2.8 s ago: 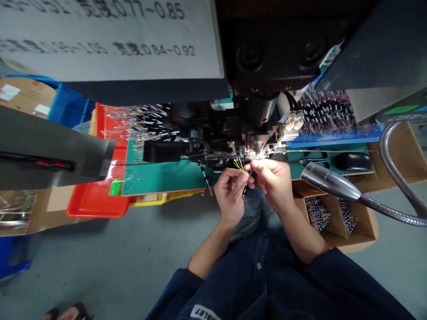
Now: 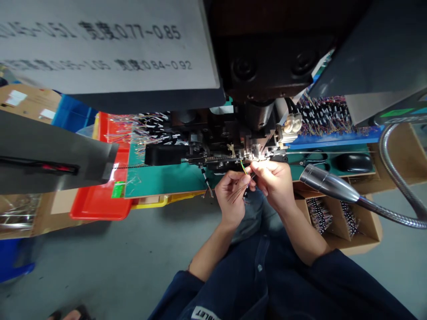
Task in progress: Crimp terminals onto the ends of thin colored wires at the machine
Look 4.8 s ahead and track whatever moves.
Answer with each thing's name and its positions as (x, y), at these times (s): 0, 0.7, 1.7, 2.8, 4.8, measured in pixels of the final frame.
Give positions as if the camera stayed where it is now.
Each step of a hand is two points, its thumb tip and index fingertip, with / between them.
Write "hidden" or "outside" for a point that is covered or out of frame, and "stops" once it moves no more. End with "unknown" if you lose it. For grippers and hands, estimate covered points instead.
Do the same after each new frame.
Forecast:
multicolored wire harness with black sleeve: (247, 178) (249, 178) (251, 178) (256, 192) hidden
left hand: (248, 174)/(247, 181) (249, 176)/(247, 183) (252, 176)/(249, 181) (257, 184)/(254, 192) (206, 187)/(200, 181)
right hand: (250, 162)/(245, 174) (249, 163)/(247, 176) (249, 163)/(246, 175) (259, 200)/(259, 200) (321, 194)/(317, 190)

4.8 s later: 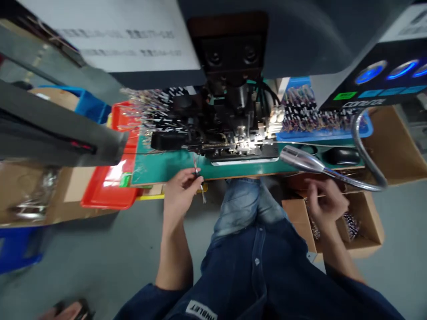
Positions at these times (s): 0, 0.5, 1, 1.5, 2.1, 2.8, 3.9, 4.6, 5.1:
multicolored wire harness with black sleeve: (198, 179) (235, 194) (243, 194) (247, 190) (249, 193) (251, 195) (251, 195) (247, 196) (246, 190)
left hand: (204, 176)/(199, 171) (240, 198)/(235, 189) (238, 175)/(240, 181) (241, 179)/(243, 183) (247, 178)/(242, 185) (253, 184)/(250, 184) (257, 189)/(247, 190) stops
right hand: (310, 183)/(306, 180) (236, 205)/(236, 217) (246, 208)/(239, 214) (252, 200)/(248, 206) (254, 204)/(247, 207) (255, 203)/(249, 203) (250, 185)/(250, 186) (246, 186)/(241, 188) (243, 166)/(242, 177)

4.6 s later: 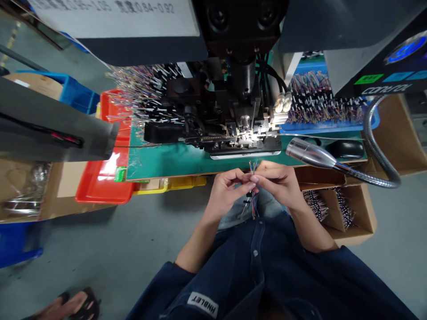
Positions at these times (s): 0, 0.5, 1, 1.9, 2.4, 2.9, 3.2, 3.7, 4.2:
multicolored wire harness with black sleeve: (251, 192) (249, 186) (243, 168) (237, 160) (239, 160) stops
left hand: (260, 185)/(249, 186) (257, 184)/(249, 183) (246, 163)/(242, 169) (241, 155)/(239, 156) (244, 157)/(241, 161) stops
right hand: (250, 182)/(245, 184) (247, 161)/(245, 172) (243, 156)/(237, 160) (242, 141)/(241, 157) (238, 146)/(236, 156) (240, 145)/(236, 156) (245, 143)/(242, 157) (241, 144)/(238, 154) (242, 143)/(238, 155)

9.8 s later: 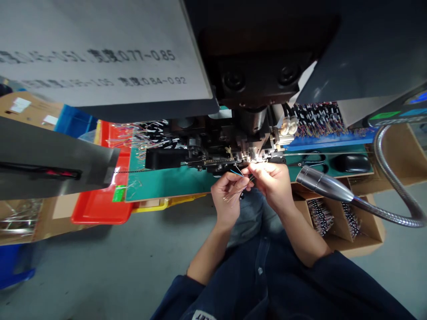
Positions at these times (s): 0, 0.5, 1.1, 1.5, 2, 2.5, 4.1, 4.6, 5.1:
left hand: (248, 176)/(243, 183) (252, 179)/(246, 183) (246, 175)/(243, 181) (247, 176)/(244, 181) (248, 177)/(244, 181) (248, 176)/(244, 181) (269, 200)/(265, 200) (205, 181)/(202, 173) (184, 158)/(176, 147)
right hand: (247, 163)/(242, 175) (242, 170)/(246, 184) (246, 163)/(240, 171) (242, 167)/(238, 173) (246, 163)/(241, 174) (246, 163)/(241, 174) (348, 110)/(337, 110) unknown

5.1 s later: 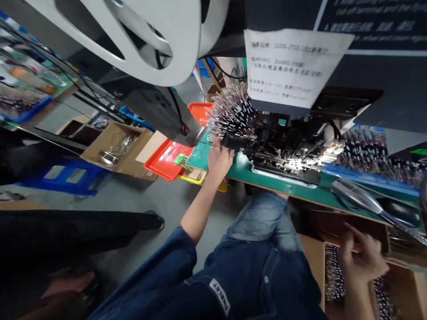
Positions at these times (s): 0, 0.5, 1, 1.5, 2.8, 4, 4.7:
multicolored wire harness with black sleeve: hidden (226, 158) (257, 199) (274, 207) (279, 201) (289, 213) (291, 208)
left hand: (232, 150)/(230, 141) (224, 161)/(226, 160) (260, 204)/(253, 205) (274, 189)/(275, 192) (274, 183)/(273, 193) (293, 211)/(285, 205) (293, 214)/(284, 207)
right hand: (349, 230)/(345, 223) (292, 226)/(286, 220) (250, 217)/(252, 217) (278, 219)/(276, 235) (281, 217)/(286, 209) (286, 203)/(289, 205) (292, 201)/(291, 201)

